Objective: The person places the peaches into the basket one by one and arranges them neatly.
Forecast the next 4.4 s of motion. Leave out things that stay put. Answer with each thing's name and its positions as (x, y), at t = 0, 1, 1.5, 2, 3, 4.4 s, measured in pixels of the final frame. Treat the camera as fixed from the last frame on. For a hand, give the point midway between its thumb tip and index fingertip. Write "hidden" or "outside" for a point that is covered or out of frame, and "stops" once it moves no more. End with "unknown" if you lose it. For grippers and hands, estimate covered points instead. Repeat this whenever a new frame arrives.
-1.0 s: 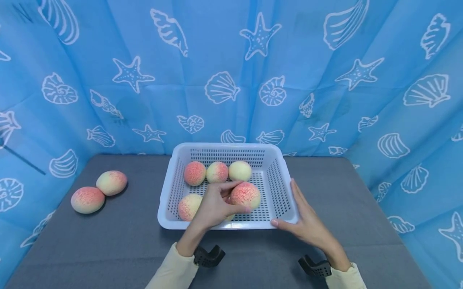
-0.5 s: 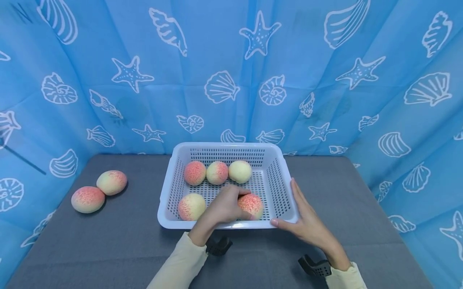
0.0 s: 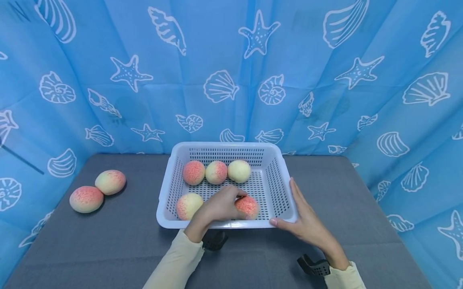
pink and yellow peach: (86, 199) (86, 199) (86, 199) (86, 199) (81, 199) (205, 183)
left hand: (254, 207) (235, 198) (201, 182) (90, 174) (79, 196) (208, 179)

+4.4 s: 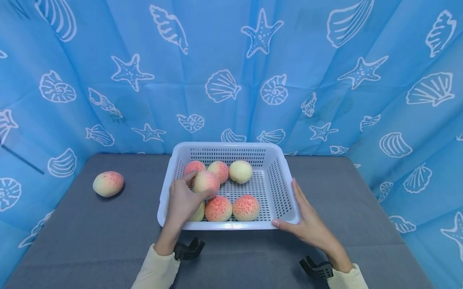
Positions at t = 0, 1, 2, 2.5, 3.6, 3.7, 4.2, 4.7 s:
pink and yellow peach: (109, 184) (109, 184) (108, 183) (153, 157) (235, 181) (234, 182) (233, 186) (232, 189)
left hand: (210, 180) (176, 166) (109, 183) (155, 156) (240, 178) (240, 179) (241, 186) (239, 182)

